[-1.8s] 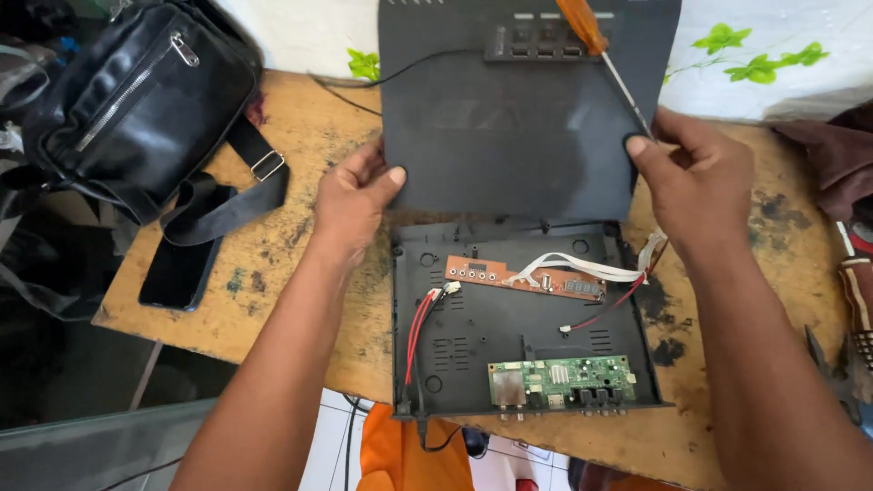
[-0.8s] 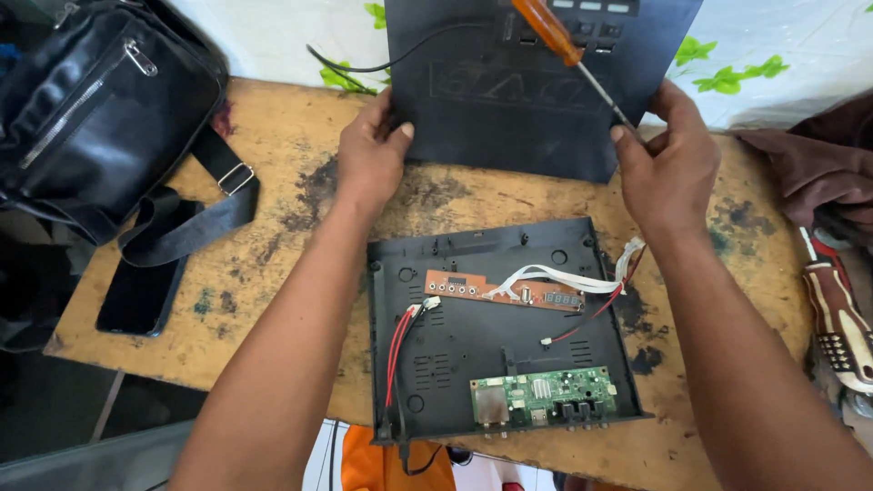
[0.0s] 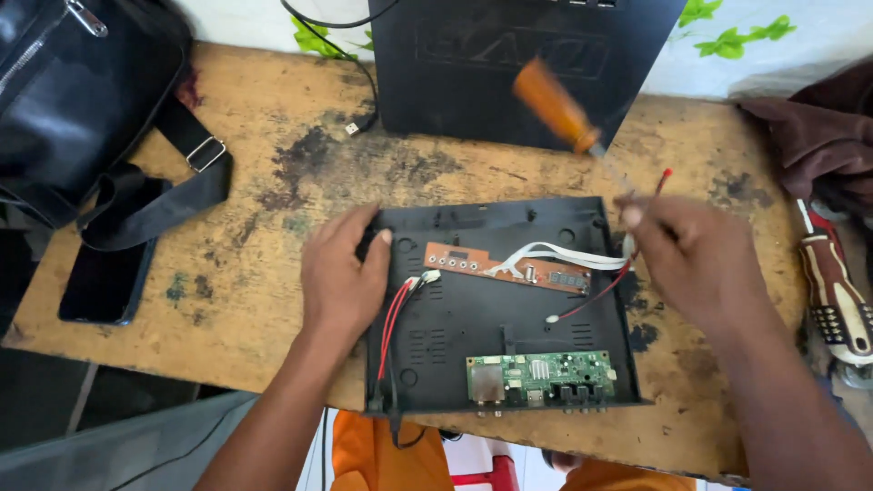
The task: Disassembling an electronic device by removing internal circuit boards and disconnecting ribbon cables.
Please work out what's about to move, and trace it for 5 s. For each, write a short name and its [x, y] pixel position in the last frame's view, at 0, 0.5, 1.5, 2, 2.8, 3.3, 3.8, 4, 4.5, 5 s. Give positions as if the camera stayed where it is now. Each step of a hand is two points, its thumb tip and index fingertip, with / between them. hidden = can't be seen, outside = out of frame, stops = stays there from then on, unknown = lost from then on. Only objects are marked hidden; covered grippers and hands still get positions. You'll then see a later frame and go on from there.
long orange-handled screwdriver: [617, 175] [589, 222] [567, 163] [540, 197] [639, 191] [676, 244] [671, 241] [666, 228] [657, 226] [645, 225]
brown circuit board with ribbon cable: [507, 269] [526, 268] [513, 231] [497, 258] [493, 281] stops
left hand: [384, 230]/[375, 203] [414, 189]/[417, 185] [449, 235]/[423, 245] [434, 245]/[414, 246] [437, 238]/[422, 257] [433, 237]/[425, 253] [434, 239]/[430, 254] stops
right hand: [631, 216]/[621, 204] [626, 278]/[611, 261] [609, 227]/[604, 205] [606, 244]/[593, 236] [699, 251]/[689, 242] [732, 304]/[732, 275] [718, 293]/[724, 275] [710, 276]/[715, 257] [700, 266]/[710, 252] [692, 261]/[698, 244]

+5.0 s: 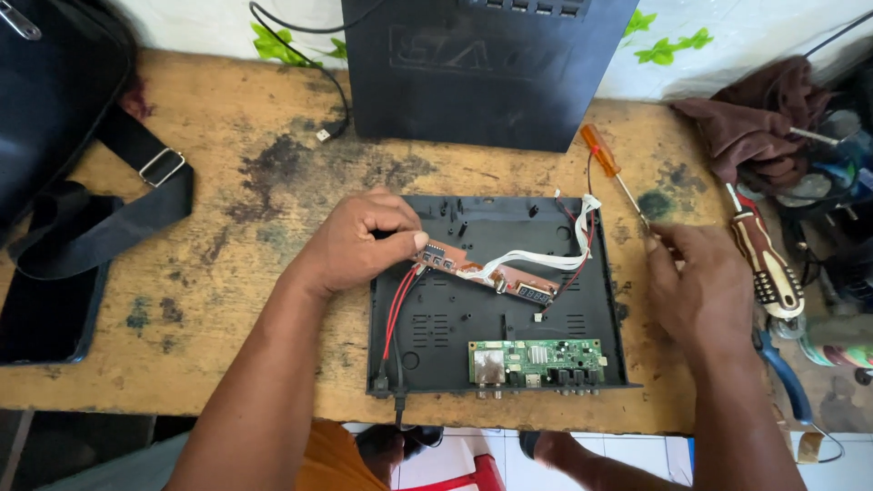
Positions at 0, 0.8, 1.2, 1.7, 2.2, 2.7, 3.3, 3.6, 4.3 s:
brown circuit board with ribbon cable: [487, 274] [486, 275] [486, 271] [484, 268] [483, 262] [478, 262] [476, 259] [478, 258] [485, 257]
left hand: [426, 239]/[420, 252] [426, 240]/[420, 251] [423, 238]/[421, 249] [422, 236]/[421, 247] [421, 233]/[409, 251] [421, 229]/[400, 255] [417, 226]/[383, 252] [420, 226]/[386, 258] [433, 252]/[423, 256]
right hand: [654, 242]/[655, 227] [613, 208]/[606, 206] [620, 216]/[629, 198] [590, 269]/[588, 256] [568, 283]/[559, 264] [546, 293]/[540, 273] [544, 283]/[535, 263] [550, 275]/[541, 259] [551, 269]/[550, 252]

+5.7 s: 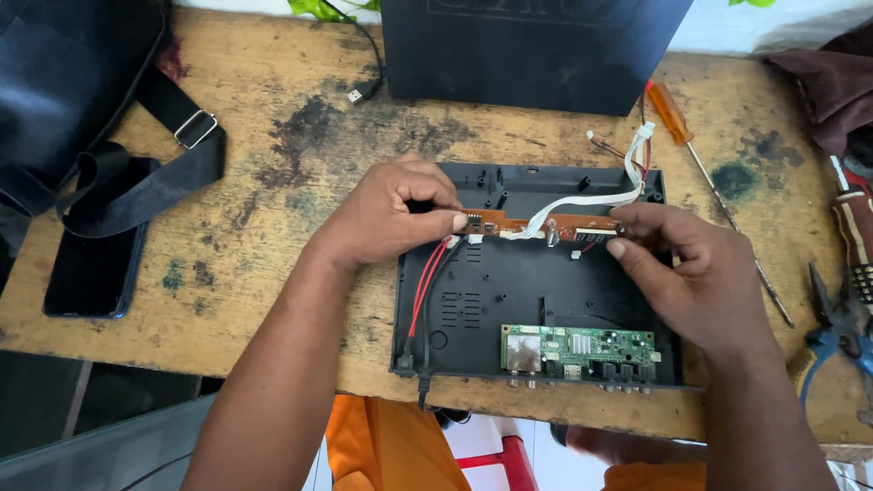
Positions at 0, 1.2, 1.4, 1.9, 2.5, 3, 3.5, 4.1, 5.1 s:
long orange-handled screwdriver: [711, 184] [711, 184] [711, 184] [711, 184] [715, 188] [717, 199] outside outside outside
left hand: [465, 221]/[459, 225] [460, 223]/[466, 211] [461, 226]/[463, 213] [465, 224]/[469, 215] [466, 220]/[464, 218] [468, 221]/[461, 222] [470, 214]/[470, 199] [540, 391]/[543, 344] [545, 389]/[537, 382]
right hand: [617, 246]/[618, 216] [610, 249]/[611, 227] [609, 251]/[609, 229] [611, 251]/[610, 230] [755, 240]/[755, 226] [719, 264]/[713, 278] [760, 313]/[781, 305] [740, 326]/[761, 315] [728, 350]/[744, 344]

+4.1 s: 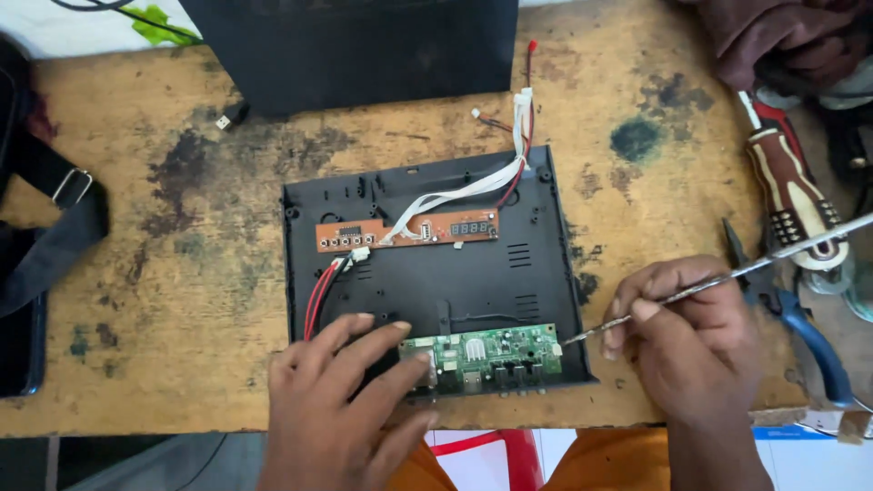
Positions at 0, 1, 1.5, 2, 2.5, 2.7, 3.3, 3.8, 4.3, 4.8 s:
long orange-handled screwdriver: [798, 248] [791, 304] [774, 259] [795, 264] [825, 296] [809, 291] [782, 376] [780, 378] [774, 379] [763, 408]
black device chassis with green board: [432, 277] [431, 278] [430, 270] [421, 251] [421, 242] [416, 238] [411, 235] [413, 230] [414, 230] [420, 230]
left hand: [432, 409]/[430, 361] [440, 405]/[423, 403] [443, 404]/[418, 421] [417, 382]/[410, 419] [432, 383]/[420, 401] [429, 378]/[419, 398] [411, 371]/[413, 412] [412, 377]/[407, 389] [379, 378]/[393, 395] [386, 380]/[396, 399]
right hand: [638, 308]/[653, 295] [623, 338]/[634, 331] [616, 310]/[620, 305] [632, 297]/[614, 300] [649, 299]/[633, 296] [633, 303]/[619, 302] [598, 347]/[590, 343] [595, 345]/[583, 345] [595, 347]/[588, 351] [617, 371]/[613, 366]

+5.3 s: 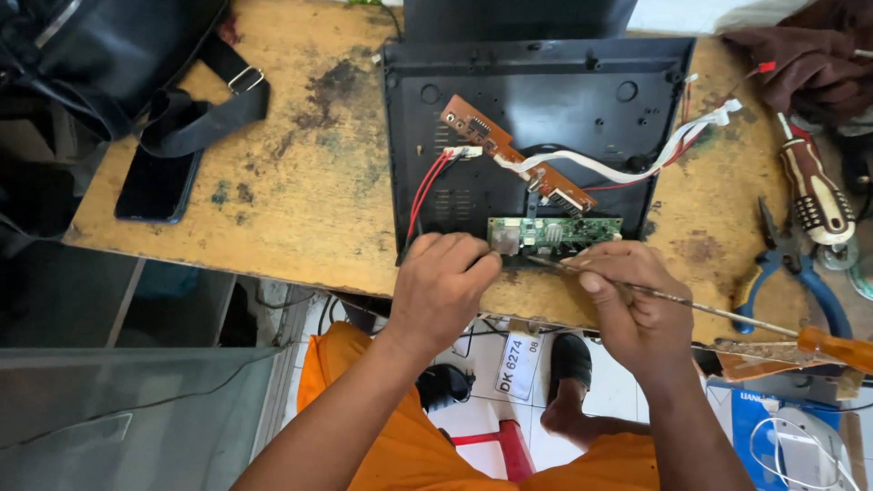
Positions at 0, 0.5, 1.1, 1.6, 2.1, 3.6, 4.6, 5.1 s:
long orange-handled screwdriver: [716, 312] [690, 350] [667, 349] [665, 349] [663, 348] [763, 293] [759, 304] [796, 304]
right hand: [581, 272]/[576, 270] [568, 286]/[567, 281] [557, 288]/[555, 283] [558, 287]/[557, 282] [556, 285]/[557, 280] [661, 246]/[637, 257] [635, 254]/[625, 256] [694, 255]/[685, 262]

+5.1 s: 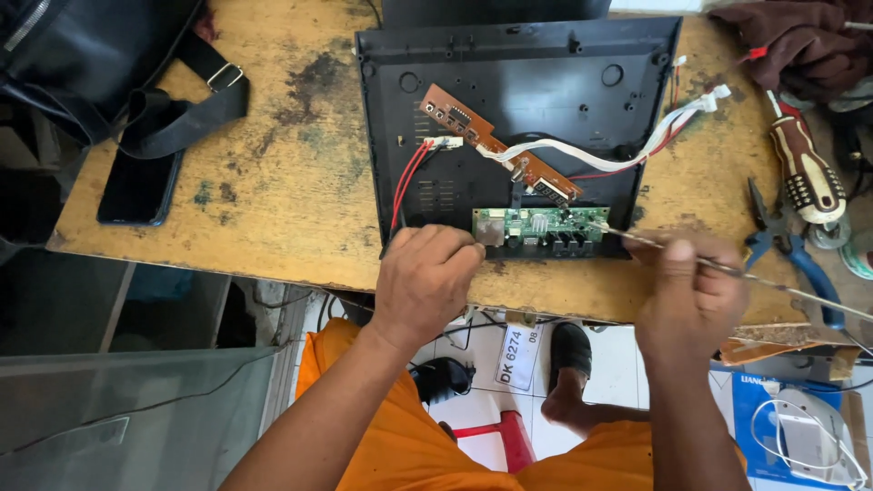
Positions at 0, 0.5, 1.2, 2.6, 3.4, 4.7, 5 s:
long orange-handled screwdriver: [784, 288] [806, 286] [806, 289] [692, 190] hidden hidden hidden
brown circuit board with ribbon cable: [498, 147] [498, 147] [498, 147] [498, 147] [498, 147] [494, 157] [503, 165]
right hand: [680, 241]/[672, 248] [702, 238]/[689, 243] [702, 252]/[702, 254] [722, 261]/[712, 221] [647, 220]/[650, 198] [550, 214]/[558, 188] [555, 222]/[566, 194]

